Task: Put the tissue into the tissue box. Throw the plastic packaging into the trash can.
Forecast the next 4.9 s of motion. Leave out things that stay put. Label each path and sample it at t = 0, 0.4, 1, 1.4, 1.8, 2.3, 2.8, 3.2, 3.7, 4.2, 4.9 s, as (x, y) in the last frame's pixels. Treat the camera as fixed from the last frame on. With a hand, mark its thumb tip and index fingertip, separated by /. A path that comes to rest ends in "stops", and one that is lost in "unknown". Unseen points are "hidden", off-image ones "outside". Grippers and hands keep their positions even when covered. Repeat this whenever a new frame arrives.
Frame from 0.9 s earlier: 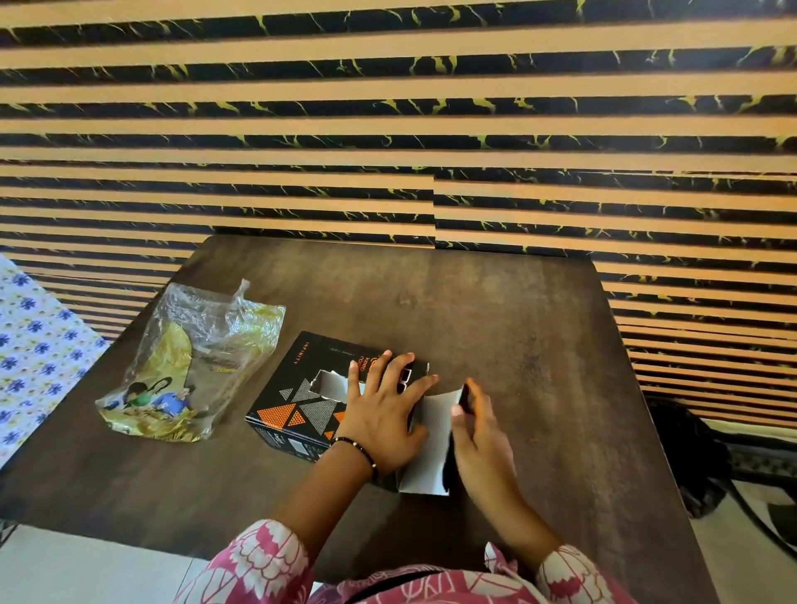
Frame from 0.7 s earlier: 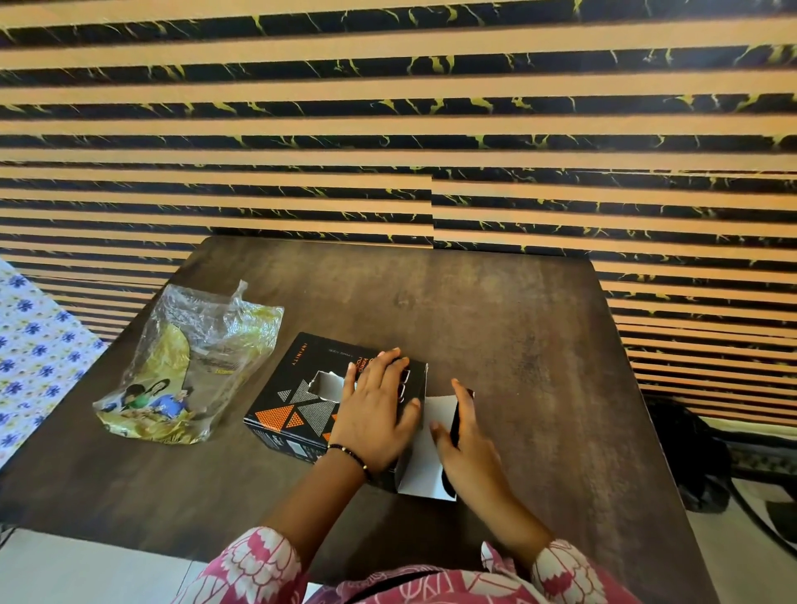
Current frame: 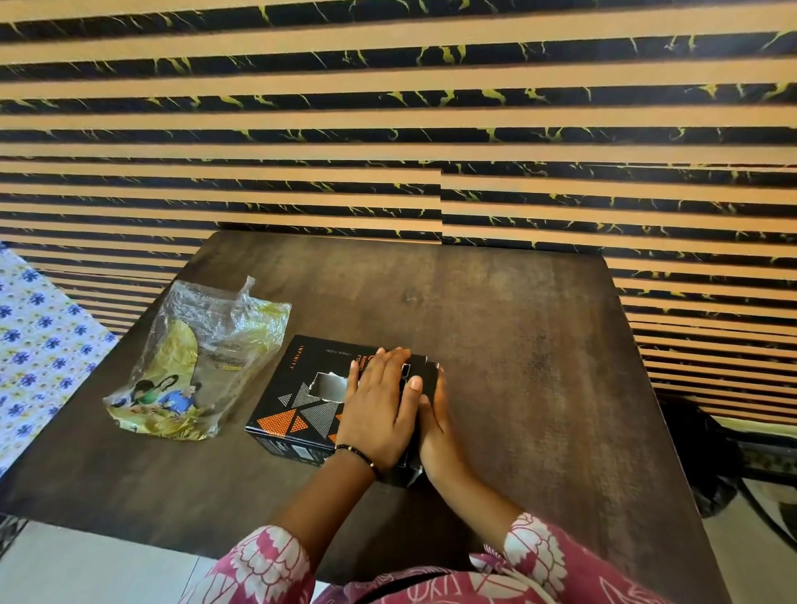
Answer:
black and orange tissue box: (341, 406) (339, 404) (339, 396) (343, 396) (365, 341) (390, 259) (398, 238) (399, 244) stops
clear printed plastic packaging: (201, 361) (201, 361) (201, 361) (201, 361) (201, 361) (201, 361) (201, 361) (201, 361) (201, 361) (310, 354) (362, 354)
left hand: (411, 378)/(408, 347) (417, 379)/(414, 346) (393, 368)/(399, 343) (338, 399)/(342, 372) (363, 345)/(367, 317) (390, 252)/(394, 235) (406, 232)/(402, 212) (367, 261)/(360, 232) (299, 368)/(257, 349) (315, 330)/(314, 323) (342, 426)/(335, 373)
right hand: (418, 395)/(418, 366) (416, 412)/(417, 387) (398, 407)/(431, 366) (371, 416)/(394, 384) (382, 350)/(407, 320) (411, 260)/(425, 234) (422, 231)/(429, 209) (403, 262)/(413, 232) (360, 402)/(378, 375) (390, 419)/(404, 397) (362, 403)/(347, 398)

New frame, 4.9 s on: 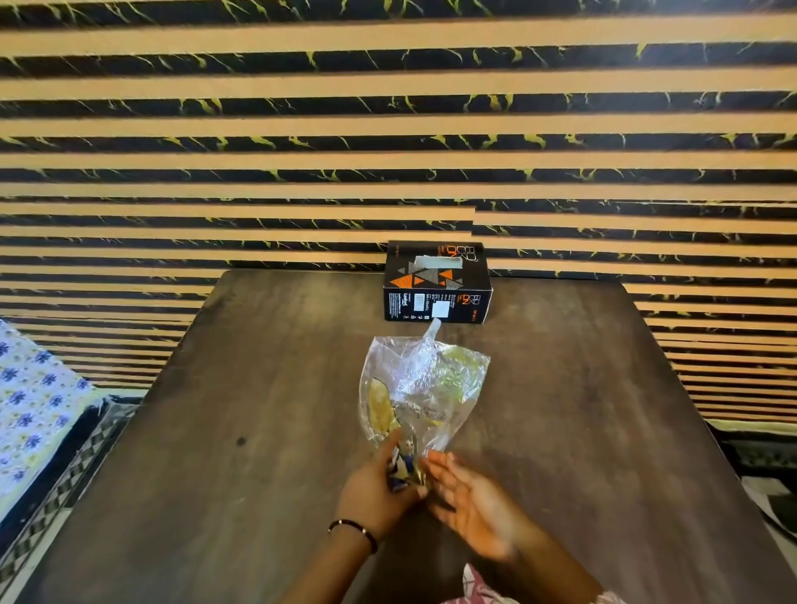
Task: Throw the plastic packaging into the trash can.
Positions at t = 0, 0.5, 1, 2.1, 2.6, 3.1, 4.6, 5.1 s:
clear printed plastic packaging: (420, 401) (430, 411) (431, 427) (447, 468) (503, 547) outside outside outside
left hand: (424, 485)/(404, 426) (414, 480)/(427, 474) (417, 477)/(432, 440) (456, 505)/(448, 455) (497, 582)/(522, 531) outside outside outside
right hand: (442, 459)/(419, 452) (433, 487)/(445, 422) (437, 479)/(421, 452) (445, 495)/(450, 448) (509, 575)/(541, 513) outside outside outside

